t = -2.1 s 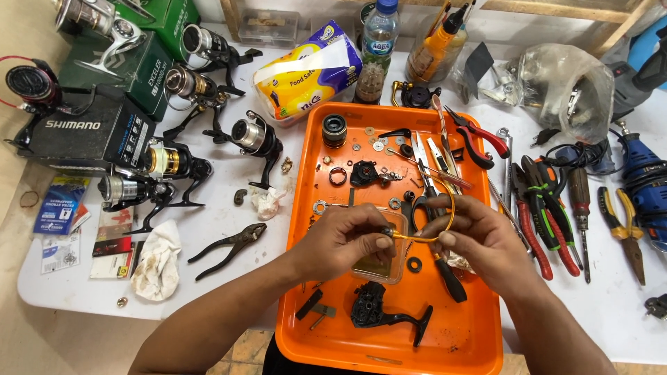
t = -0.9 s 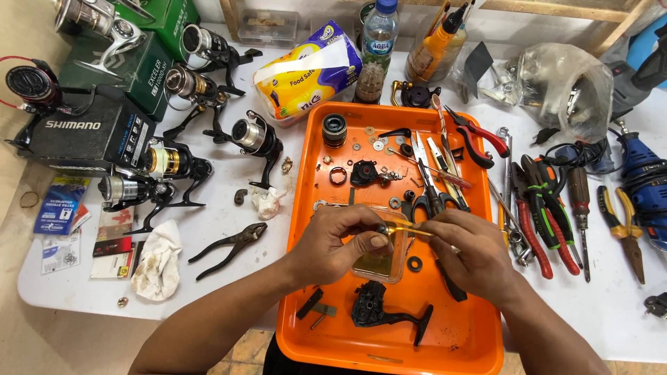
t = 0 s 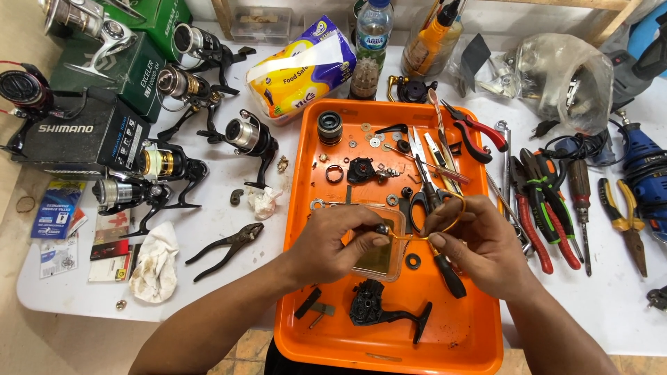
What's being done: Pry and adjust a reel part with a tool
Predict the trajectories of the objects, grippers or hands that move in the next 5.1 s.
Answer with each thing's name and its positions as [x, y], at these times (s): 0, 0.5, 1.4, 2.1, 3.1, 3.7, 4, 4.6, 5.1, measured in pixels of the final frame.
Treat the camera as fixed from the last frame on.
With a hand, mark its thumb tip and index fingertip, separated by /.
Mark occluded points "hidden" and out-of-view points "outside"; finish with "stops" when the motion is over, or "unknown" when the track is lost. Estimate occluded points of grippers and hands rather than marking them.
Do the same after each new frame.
gold bail wire: [450, 223] [418, 239] [432, 236] [434, 235] [463, 260] [463, 260] [458, 262] [459, 261] [469, 259]
left hand: [383, 233]/[383, 229] [376, 217]/[379, 224] [380, 223]/[384, 221] [380, 226]/[382, 225] [394, 258]/[398, 249] [399, 264]/[399, 256] [394, 252]/[394, 245] [399, 265]/[399, 250] [402, 276]/[398, 241]
right hand: [434, 239]/[438, 212] [425, 250]/[412, 255] [432, 239]/[416, 224] [431, 233]/[416, 225] [422, 237]/[405, 244] [416, 240]/[402, 247] [410, 253]/[401, 251] [414, 250]/[404, 261] [416, 254]/[412, 273]

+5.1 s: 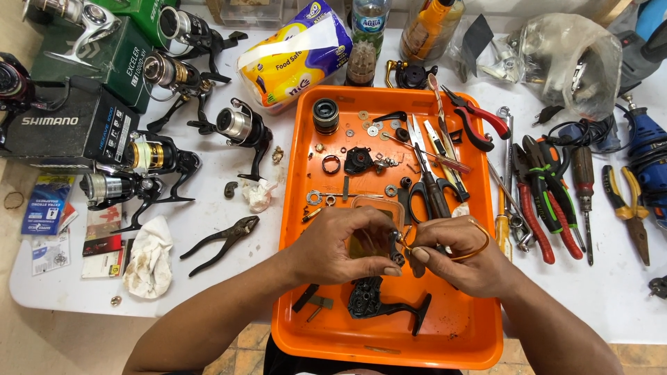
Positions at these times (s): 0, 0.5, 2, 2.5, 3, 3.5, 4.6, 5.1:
gold bail wire: [469, 253] [471, 245] [434, 221] [418, 222] [431, 221] [438, 223] [386, 191] [297, 161]
left hand: [399, 271]/[395, 235] [399, 270]/[392, 241] [373, 220]/[373, 215] [372, 218]/[370, 221] [378, 224]/[374, 217] [369, 217]/[376, 204] [352, 216]/[356, 192] [261, 194]/[248, 189]
right hand: [414, 248]/[410, 268] [413, 252]/[413, 276] [425, 263]/[413, 233] [403, 249]/[406, 193] [441, 244]/[411, 206] [480, 230]/[421, 209] [414, 212]/[401, 208] [472, 211]/[453, 199]

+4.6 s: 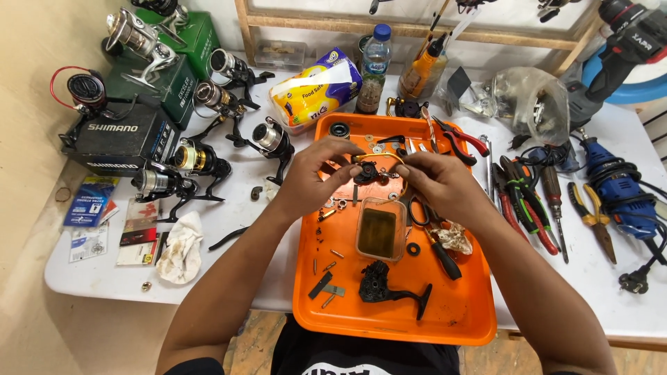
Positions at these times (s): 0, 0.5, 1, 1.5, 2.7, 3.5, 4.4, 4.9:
gold bail wire: [382, 155] [319, 130] [297, 176] [290, 173] stops
black-handled screwdriver with brass collar: [443, 257] [443, 257] [443, 257] [443, 257] [451, 231] [437, 152] [415, 161] [418, 154]
left hand: [358, 166]/[361, 150] [292, 152]/[283, 149] [272, 191]/[261, 198] [269, 177]/[260, 170] [386, 125]/[392, 118] [392, 134]/[398, 132] [392, 137]/[392, 130] [387, 131]/[385, 125]
right hand: [402, 169]/[393, 170] [444, 169]/[431, 165] [461, 164]/[446, 165] [460, 163]/[448, 163] [446, 236]/[465, 235] [447, 137]/[429, 126] [418, 140]/[416, 130] [415, 134]/[415, 125]

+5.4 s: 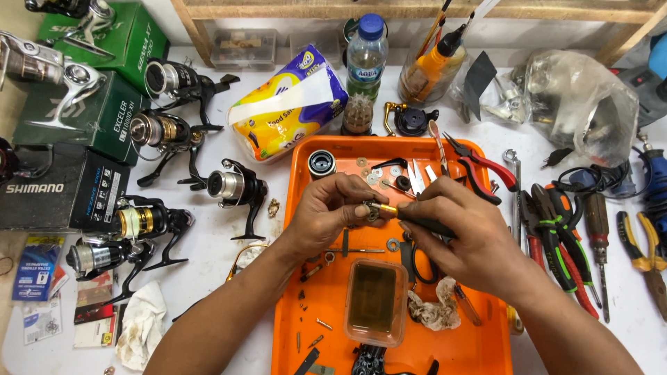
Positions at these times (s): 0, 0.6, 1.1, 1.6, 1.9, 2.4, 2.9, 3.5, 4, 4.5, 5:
black-handled screwdriver with brass collar: [412, 218] [412, 215] [404, 218] [402, 212] [405, 206] [507, 188] [464, 208] [428, 234] [515, 260] [487, 268] [490, 258]
small metal reel part: [372, 209] [372, 210] [367, 212] [372, 207] [374, 203] [366, 188] [361, 179] [328, 188] [276, 265] [267, 260] [275, 260]
left hand: [365, 211]/[365, 201] [370, 211]/[367, 200] [366, 208]/[366, 201] [368, 204]/[368, 198] [368, 199]/[367, 190] [365, 192]/[361, 180] [360, 186]/[357, 171] [329, 198]/[333, 174] [277, 272]/[275, 255] [267, 267]/[262, 253] [275, 267]/[270, 251]
right hand: [404, 226]/[403, 208] [406, 223]/[403, 206] [399, 223]/[396, 213] [405, 218]/[399, 208] [407, 213]/[400, 194] [496, 199]/[497, 174] [457, 211]/[451, 189] [425, 237]/[414, 205] [499, 260]/[509, 248] [465, 282]/[485, 266] [471, 269]/[483, 257]

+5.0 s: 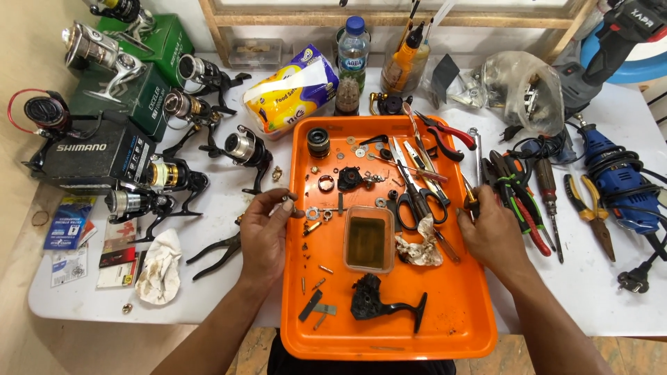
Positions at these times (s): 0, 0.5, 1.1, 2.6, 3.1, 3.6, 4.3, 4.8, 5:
black-handled screwdriver with brass collar: [472, 200] [508, 202] [591, 167] [599, 170] [567, 177] [552, 172] [488, 211] [472, 225] [473, 230]
small metal reel part: [289, 199] [313, 203] [401, 165] [428, 167] [385, 184] [371, 209] [307, 195] [299, 173] [308, 164]
orange plastic tray: [386, 229] [416, 233] [490, 200] [504, 201] [470, 211] [462, 218] [393, 236] [367, 233] [361, 230]
left hand: [288, 204]/[284, 191] [311, 212]/[308, 198] [404, 170]/[402, 158] [431, 174]/[428, 160] [387, 191]/[386, 176] [374, 217]/[374, 203] [308, 202]/[304, 186] [302, 178]/[301, 165] [311, 167]/[310, 156]
right hand: [458, 217]/[468, 207] [489, 215]/[501, 208] [565, 179]/[584, 171] [573, 177]/[591, 172] [543, 187]/[558, 181] [530, 184]/[542, 177] [469, 223]/[480, 212] [453, 240]/[462, 229] [453, 246]/[462, 234]

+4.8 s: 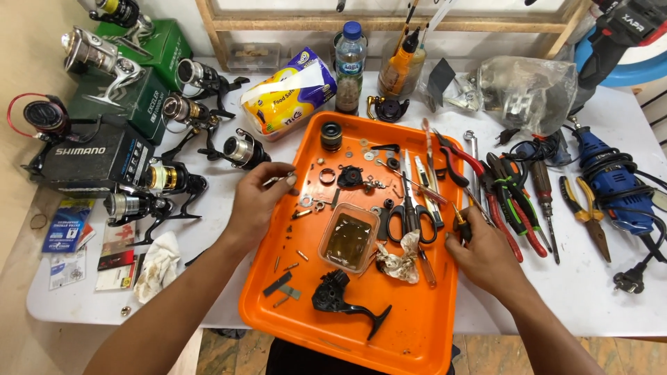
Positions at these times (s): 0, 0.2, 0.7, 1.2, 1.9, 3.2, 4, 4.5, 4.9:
black-handled screwdriver with brass collar: [463, 226] [463, 231] [466, 235] [453, 246] [436, 274] [434, 303] [427, 286] [395, 270] [378, 261]
small metal reel part: [291, 175] [300, 166] [319, 144] [324, 129] [333, 135] [371, 137] [400, 119] [396, 101] hidden
orange plastic tray: [360, 234] [353, 231] [358, 221] [360, 212] [354, 222] [376, 230] [395, 207] [383, 189] [377, 180]
left hand: [294, 180]/[293, 167] [303, 169]/[302, 158] [321, 143]/[323, 140] [326, 131]/[327, 124] [335, 137]/[336, 131] [375, 139]/[378, 133] [405, 124]/[411, 119] [405, 106]/[411, 102] [396, 155]/[402, 153]
right hand: [444, 241]/[453, 230] [444, 247]/[453, 236] [448, 241]/[452, 240] [427, 261]/[436, 233] [417, 292]/[419, 268] [415, 319]/[428, 304] [408, 294]/[425, 283] [380, 275]/[408, 272] [364, 264]/[388, 259]

